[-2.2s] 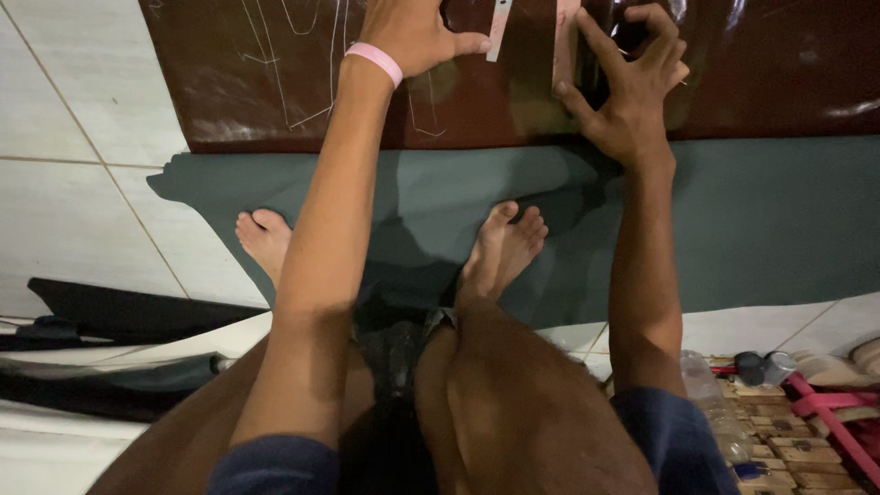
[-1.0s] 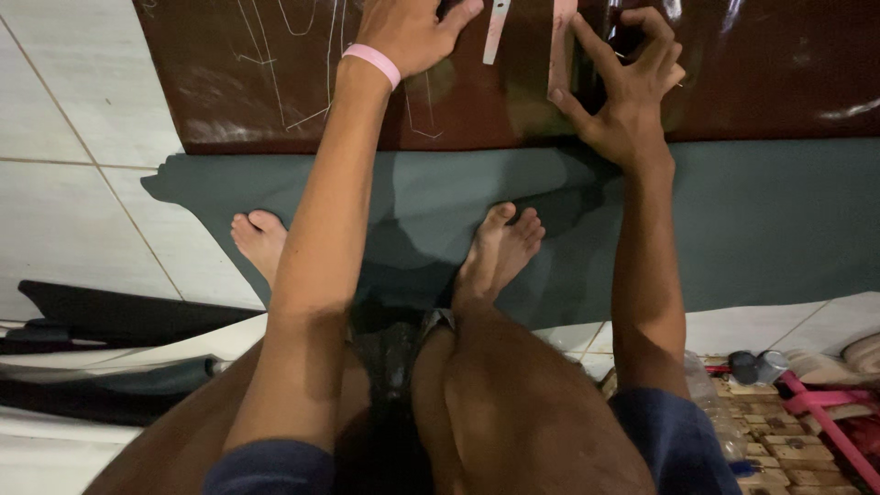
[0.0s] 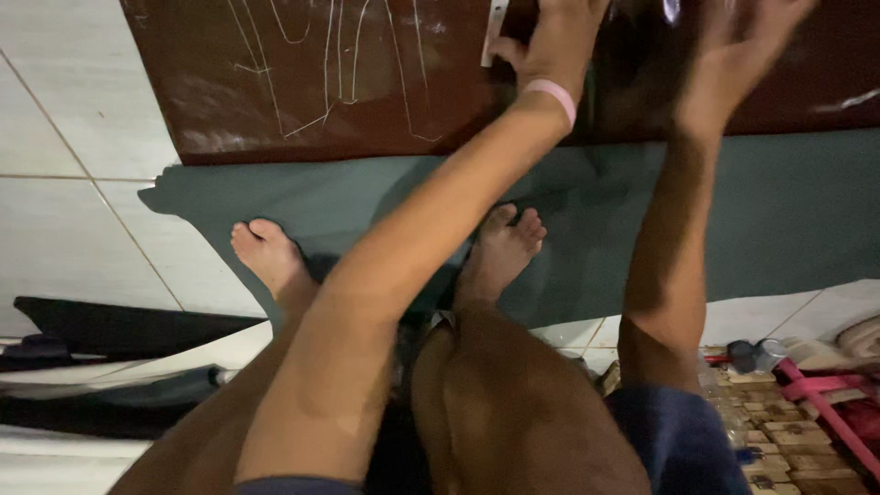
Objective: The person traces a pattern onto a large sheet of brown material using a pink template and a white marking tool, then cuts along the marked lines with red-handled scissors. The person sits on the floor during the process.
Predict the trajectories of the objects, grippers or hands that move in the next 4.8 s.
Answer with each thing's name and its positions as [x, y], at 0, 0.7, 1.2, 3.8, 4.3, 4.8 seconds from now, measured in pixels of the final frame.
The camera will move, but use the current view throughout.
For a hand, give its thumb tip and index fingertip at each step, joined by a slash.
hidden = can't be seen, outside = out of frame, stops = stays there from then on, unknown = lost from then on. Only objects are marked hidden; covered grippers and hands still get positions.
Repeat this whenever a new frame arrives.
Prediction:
pink Y-shaped template: [495, 28] [503, 12] [499, 17] [562, 42] [538, 47] [513, 52]
left hand: [494, 36]/outside [537, 77]/[570, 23] [507, 44]/outside [494, 21]/[508, 9] unknown
right hand: [658, 21]/outside [519, 43]/[515, 33] [567, 11]/outside [611, 102]/[593, 88] [570, 21]/[550, 15] [798, 127]/[767, 108]

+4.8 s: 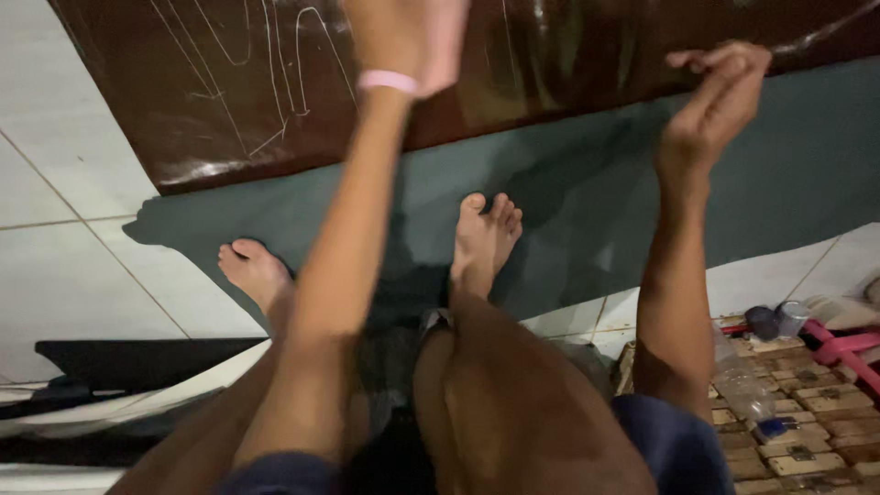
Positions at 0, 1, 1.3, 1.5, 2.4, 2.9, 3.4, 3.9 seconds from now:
pink Y-shaped template: [444, 41] [546, 63] [544, 71] stops
grey-green fabric sheet: [550, 213] [594, 228] [605, 225] [585, 213] stops
left hand: [505, 21]/outside [550, 224]/[558, 214] [583, 232]/[559, 225] [581, 148]/[559, 142] [521, 114]/outside stops
right hand: [725, 64]/[697, 51] [564, 87]/outside [567, 104]/[603, 8] [569, 101]/[607, 2] [566, 108]/[608, 6] stops

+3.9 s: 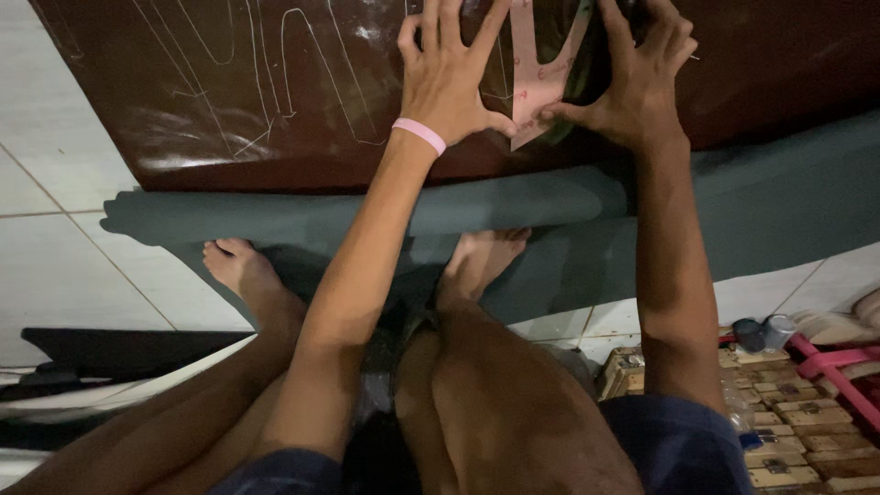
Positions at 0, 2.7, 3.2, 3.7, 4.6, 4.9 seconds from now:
pink Y-shaped template: [536, 83] [562, 71] [556, 80] [558, 82] [561, 72] [540, 64]
thin marking tool: [694, 58] hidden [555, 147] [537, 160] [614, 11] hidden
left hand: [515, 127]/outside [542, 60]/outside [544, 62]/outside [542, 74]/outside [555, 70]/[596, 10] [535, 126]/[585, 96]

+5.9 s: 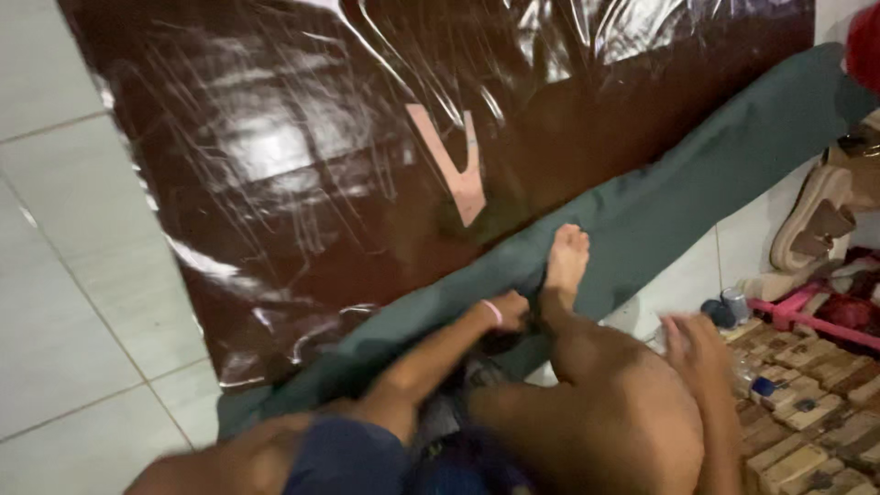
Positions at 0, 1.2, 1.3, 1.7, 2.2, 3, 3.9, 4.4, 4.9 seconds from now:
pink Y-shaped template: [461, 176] [493, 135] [491, 138] [492, 136] [491, 138] [490, 140] [488, 132] [482, 143] [484, 141]
left hand: [521, 328]/[521, 324] [490, 169]/[470, 139] [495, 191]/[479, 153] [494, 197]/[485, 152] [495, 198]/[486, 154] [495, 199]/[486, 157] [506, 172]/[500, 138] [492, 189]/[492, 152] [486, 196]/[506, 147]
right hand: [670, 328]/[667, 318] [537, 180]/[526, 136] [534, 186]/[524, 143] [527, 187]/[520, 142] [530, 186]/[521, 143] [529, 187]/[520, 145] [534, 185]/[525, 145] [524, 188]/[507, 184] [515, 98]/[508, 95]

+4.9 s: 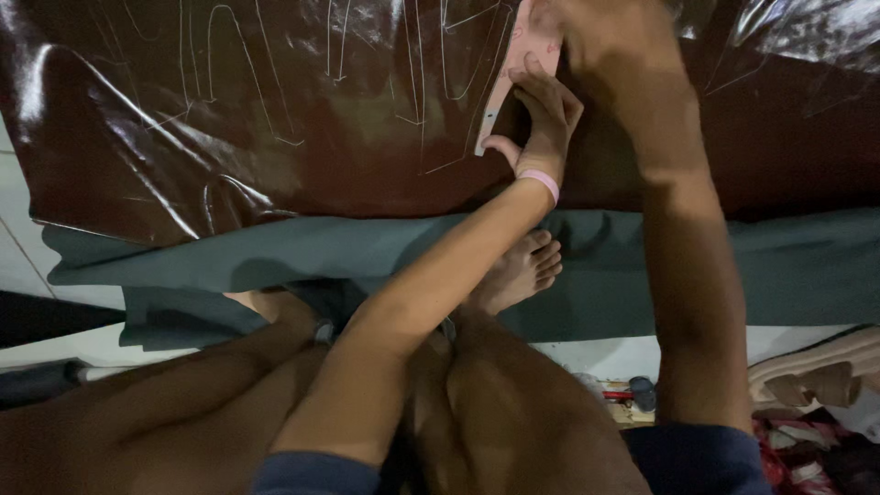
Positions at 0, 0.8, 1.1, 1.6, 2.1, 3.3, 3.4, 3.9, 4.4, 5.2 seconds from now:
pink Y-shaped template: [525, 58] [541, 53] [540, 53] [540, 55] [540, 57] [538, 54] [541, 53] [538, 53] [574, 75] [576, 74]
thin marking tool: hidden hidden [538, 184] [496, 158] [536, 172] hidden hidden [541, 125] hidden hidden
left hand: [478, 139]/[545, 88] [508, 113]/[537, 93] [487, 126]/[536, 99] [482, 136]/[530, 92] [508, 125]/[539, 114] [477, 119]/[524, 53] [476, 124]/[521, 50] [481, 139]/[529, 62] [348, 10]/outside [315, 20]/outside
right hand: [583, 20]/[578, 7] [589, 114]/[573, 83] [557, 224]/[547, 198] [524, 176]/[509, 170] [560, 201]/[548, 188] [529, 150]/[513, 125] [538, 150]/[521, 124] [576, 152]/[564, 140] [589, 155]/[600, 150] [574, 143]/[591, 130]

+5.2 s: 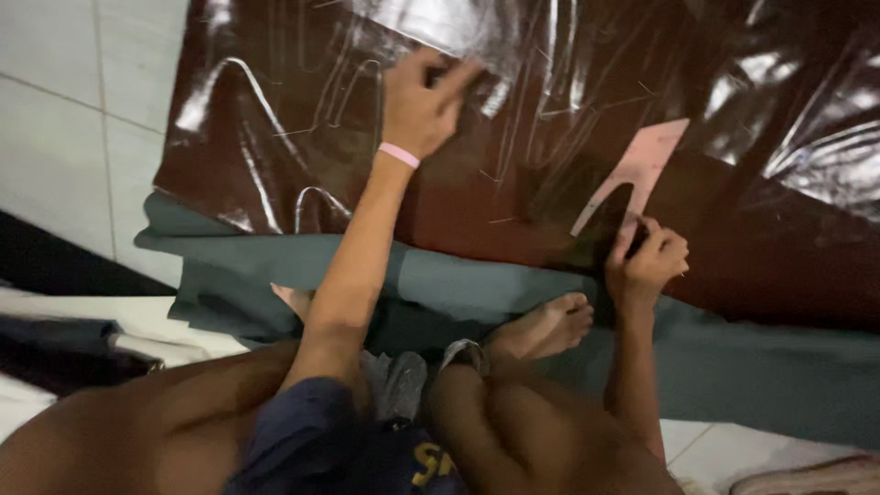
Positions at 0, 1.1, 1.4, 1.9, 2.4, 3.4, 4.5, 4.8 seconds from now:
pink Y-shaped template: [639, 170] [685, 182] [684, 185] [679, 185] [655, 215] [652, 223] [647, 171] [681, 183]
left hand: [445, 86]/[463, 61] [622, 226]/[659, 185] [616, 231]/[655, 192] [616, 227]/[653, 193] [654, 207]/[651, 173] [616, 231]/[679, 177] [633, 221]/[645, 188] [621, 229]/[661, 180]
right hand: [628, 224]/[644, 217] [650, 270]/[696, 223] [643, 277]/[686, 227] [652, 275]/[682, 231] [690, 249]/[732, 220] [626, 252]/[695, 223] [659, 265]/[691, 230] [649, 280]/[681, 235]

